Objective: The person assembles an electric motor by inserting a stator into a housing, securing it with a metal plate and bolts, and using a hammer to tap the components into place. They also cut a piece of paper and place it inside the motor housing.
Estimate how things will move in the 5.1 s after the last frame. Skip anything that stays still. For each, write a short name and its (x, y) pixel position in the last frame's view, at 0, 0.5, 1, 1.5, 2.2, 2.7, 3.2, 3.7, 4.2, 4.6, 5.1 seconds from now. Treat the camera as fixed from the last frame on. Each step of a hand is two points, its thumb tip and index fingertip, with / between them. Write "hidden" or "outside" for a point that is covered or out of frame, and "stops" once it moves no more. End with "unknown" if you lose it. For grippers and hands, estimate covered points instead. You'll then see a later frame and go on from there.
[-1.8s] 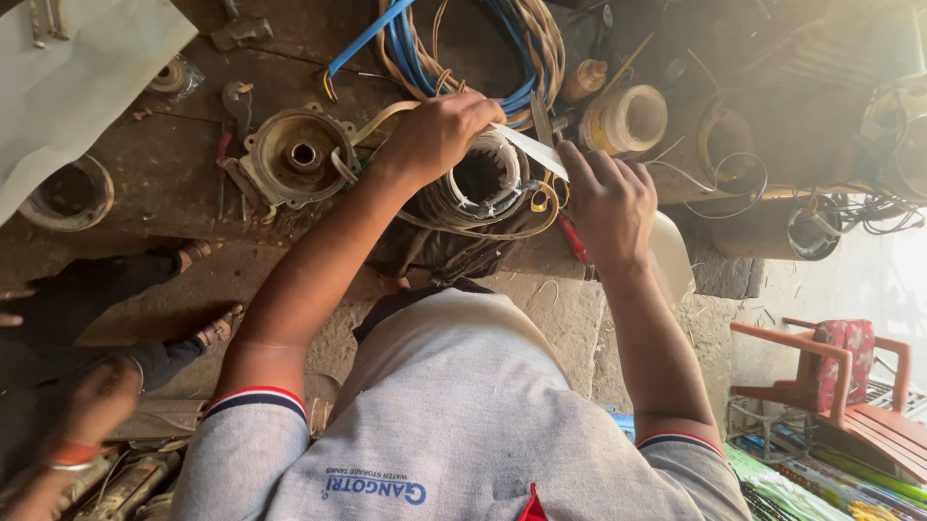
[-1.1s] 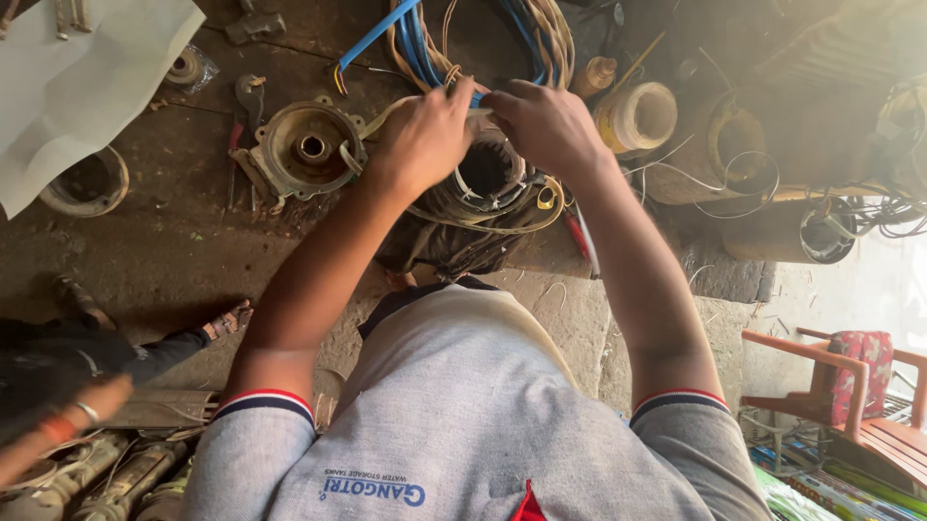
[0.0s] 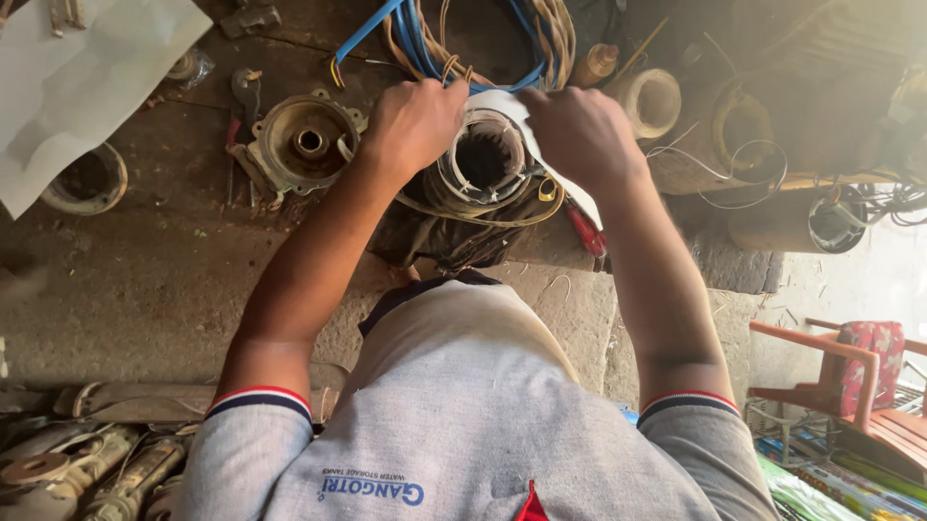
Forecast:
white insulation paper strip: (521, 123) (524, 129) (515, 108) (547, 129) (548, 131) (562, 148) (545, 137) (519, 141) (507, 127) (517, 125) (503, 125)
left hand: (457, 102)/(446, 107) (447, 114)/(440, 116) (450, 126)/(438, 127) (526, 150)/(521, 101) (542, 137)/(546, 130) (553, 148)/(555, 152) (546, 186)/(553, 166) (542, 156)/(539, 146) (477, 128)/(465, 115) (503, 104)/(499, 104) (492, 119)/(496, 100)
right hand: (531, 114)/(523, 95) (539, 118)/(540, 112) (541, 109)/(538, 99) (566, 184)/(556, 189) (546, 173)/(550, 187) (556, 164)/(557, 177) (574, 147)/(576, 122) (540, 177)/(549, 163) (544, 178)/(547, 153) (540, 169)/(545, 153) (538, 191)/(532, 141)

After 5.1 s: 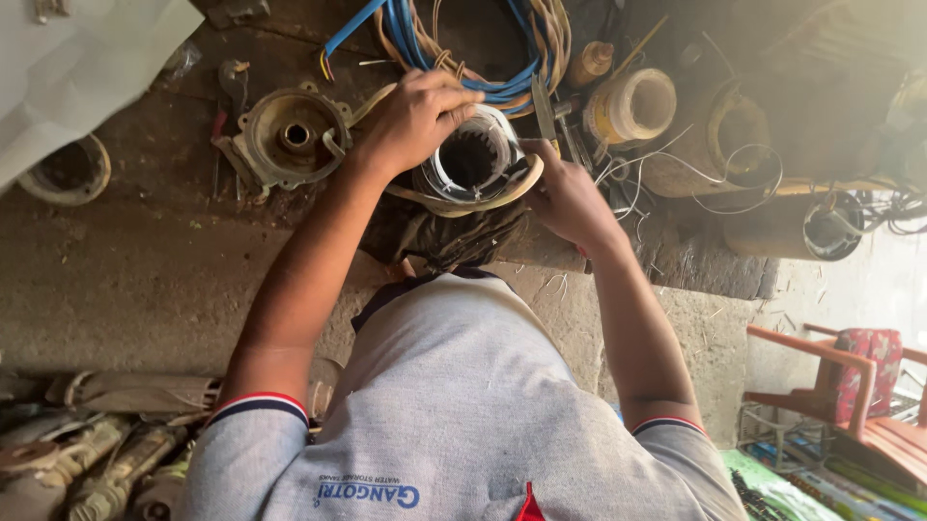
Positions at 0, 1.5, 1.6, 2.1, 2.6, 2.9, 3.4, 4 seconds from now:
white insulation paper strip: (495, 117) (470, 117) (469, 119) (421, 105) stops
round metal motor end cover: (294, 136) (294, 136) (294, 136) (294, 136) (294, 136) (294, 136) (269, 138) (244, 134)
beige flat cable with coiled end: (469, 208) (459, 139) (457, 141) (458, 150) (382, 198) stops
left hand: (480, 110)/(484, 90) (452, 150)/(438, 129) (447, 150)/(435, 128) (452, 157)/(438, 134) (340, 230)/(331, 218) (294, 171)/(295, 164) (302, 154)/(281, 132) (268, 123)/(253, 98)
right hand: (526, 185)/(520, 133) (518, 202)/(503, 155) (514, 201)/(501, 161) (510, 200)/(488, 164) (569, 216)/(580, 170) (526, 208)/(532, 178) (449, 240)/(438, 221) (484, 208)/(481, 206)

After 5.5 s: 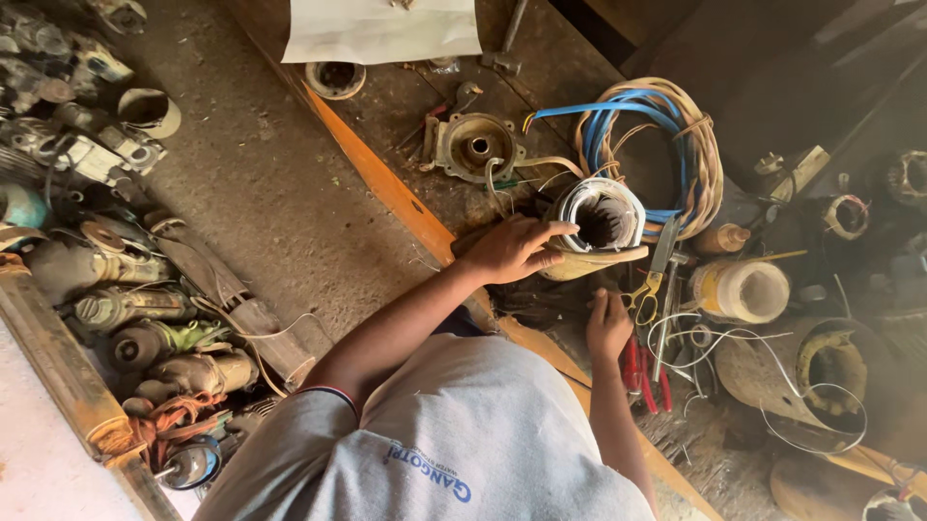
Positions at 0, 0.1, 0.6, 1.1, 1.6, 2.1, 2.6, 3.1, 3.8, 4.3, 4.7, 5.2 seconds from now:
beige flat cable with coiled end: (572, 256) (573, 252) (573, 248) (573, 243) (573, 243) (583, 259) (579, 265) (576, 279) (578, 284) (574, 286) (565, 279) (562, 282)
left hand: (563, 259)/(574, 224) (563, 254)/(574, 222) (564, 252)/(573, 214) (544, 218)/(555, 190) (535, 185)/(538, 179) (572, 264)/(558, 251) (567, 274)/(555, 260) (568, 286)/(555, 273) (563, 286)/(552, 274) (560, 286)/(551, 273) (558, 284)/(550, 271) (545, 224)/(536, 217)
right hand: (603, 289)/(598, 294) (601, 290)/(599, 294) (600, 293)/(599, 296) (697, 278)/(663, 269) (696, 304)/(639, 295) (602, 307)/(597, 324) stops

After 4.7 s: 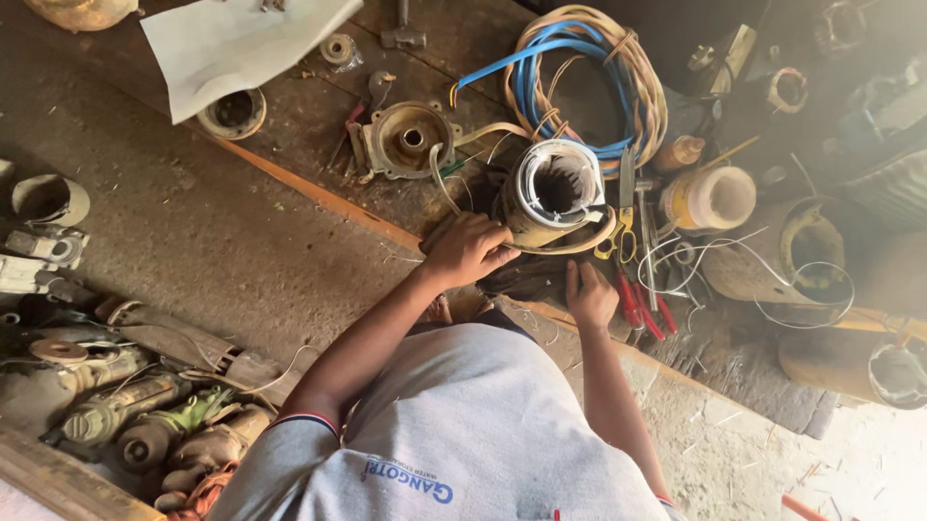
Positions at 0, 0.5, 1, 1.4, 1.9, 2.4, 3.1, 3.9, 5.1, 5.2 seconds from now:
round metal motor end cover: (410, 139) (410, 139) (410, 139) (413, 141) (477, 145) (467, 133) (462, 148) (453, 146) (454, 129) (454, 121)
beige flat cable with coiled end: (524, 249) (522, 252) (514, 260) (498, 269) (497, 278) (487, 265) (478, 268) (481, 272) (491, 265) (488, 260)
brass-handled scissors: (626, 214) (626, 214) (626, 214) (626, 214) (626, 214) (620, 203) (657, 270) (655, 258) stops
left hand: (517, 256)/(506, 247) (487, 202)/(478, 197) (495, 140)/(482, 129) (505, 119)/(479, 123) (503, 69)/(480, 87) (495, 69)/(474, 89) (488, 87)/(468, 88) (482, 91)/(463, 90) (491, 87)/(478, 83) (492, 85)/(479, 79)
right hand: (573, 263)/(582, 281) (574, 265)/(581, 281) (572, 269)/(579, 286) (571, 271)/(578, 285) (580, 267)/(585, 269) (590, 244)/(597, 221) (635, 281)/(649, 259) (574, 259)/(583, 268) (582, 248)/(589, 261) (580, 248)/(589, 261)

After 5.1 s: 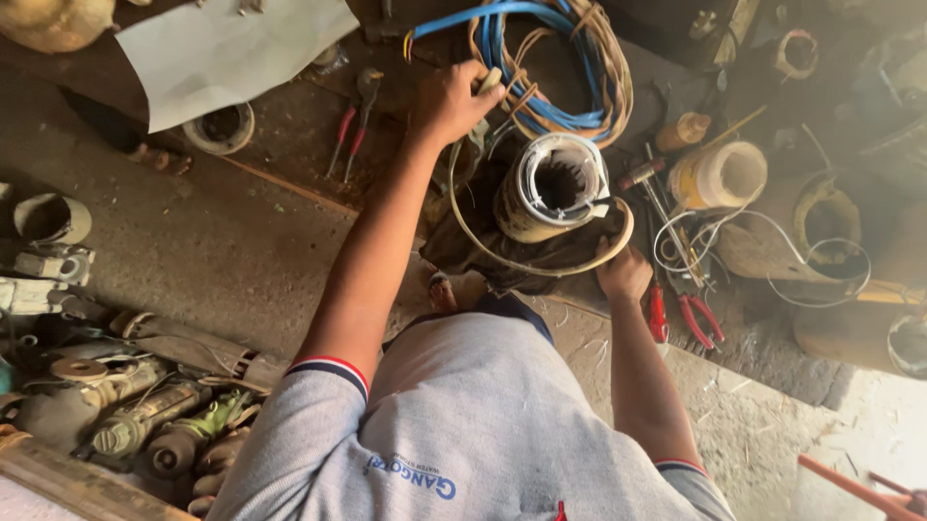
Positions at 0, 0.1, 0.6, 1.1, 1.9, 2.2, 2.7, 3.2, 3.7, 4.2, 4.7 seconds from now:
round metal motor end cover: (472, 137) (472, 130) (472, 140) (472, 137) (472, 139) (475, 141) (469, 138) (462, 140) (471, 153) (496, 132) (497, 139)
beige flat cable with coiled end: (514, 266) (511, 262) (515, 265) (516, 263) (516, 264) (520, 264) (518, 262) (464, 215) (560, 202) (586, 193) (575, 169)
left hand: (502, 88)/(488, 84) (504, 85)/(489, 79) (503, 87)/(489, 78) (503, 86)/(489, 80) (505, 85)/(488, 78) (505, 86)/(487, 73) (492, 76)/(481, 70) (480, 79)/(473, 72) (482, 113)/(468, 91) (501, 74)/(479, 64) (503, 78)/(483, 65)
right hand: (601, 239)/(609, 251) (600, 239)/(609, 251) (602, 239)/(612, 250) (603, 236)/(612, 246) (604, 238)/(612, 249) (603, 239)/(611, 249) (591, 261)/(589, 263) (499, 271)/(500, 233) (571, 220)/(573, 210) (608, 233)/(613, 195) (602, 209)/(589, 169)

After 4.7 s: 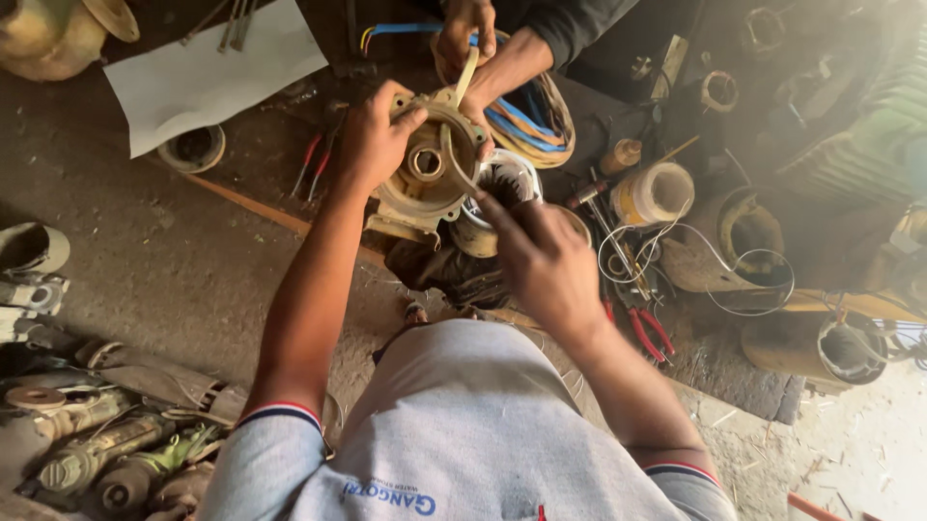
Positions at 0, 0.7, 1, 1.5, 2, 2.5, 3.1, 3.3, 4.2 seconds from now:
round metal motor end cover: (424, 162) (412, 158) (414, 159) (426, 179) (427, 174) (423, 178) (416, 183) (412, 185) (404, 178)
beige flat cable with coiled end: (471, 188) (480, 154) (467, 199) (487, 161) (488, 160) (475, 182) (450, 204) (444, 189) (455, 183)
left hand: (425, 105)/(407, 92) (413, 100)/(406, 78) (412, 115)/(405, 93) (434, 146)/(428, 125) (443, 139)/(422, 101) (446, 125)/(429, 98) (434, 123)/(424, 108) (433, 127)/(424, 112) (420, 110)/(409, 89)
right hand: (502, 227)/(481, 188) (516, 180)/(506, 152) (488, 226)/(479, 195) (506, 162)/(509, 152) (505, 166)/(502, 154) (485, 196)/(491, 185) (461, 224)/(467, 216) (461, 211)/(460, 205) (467, 201)/(476, 180)

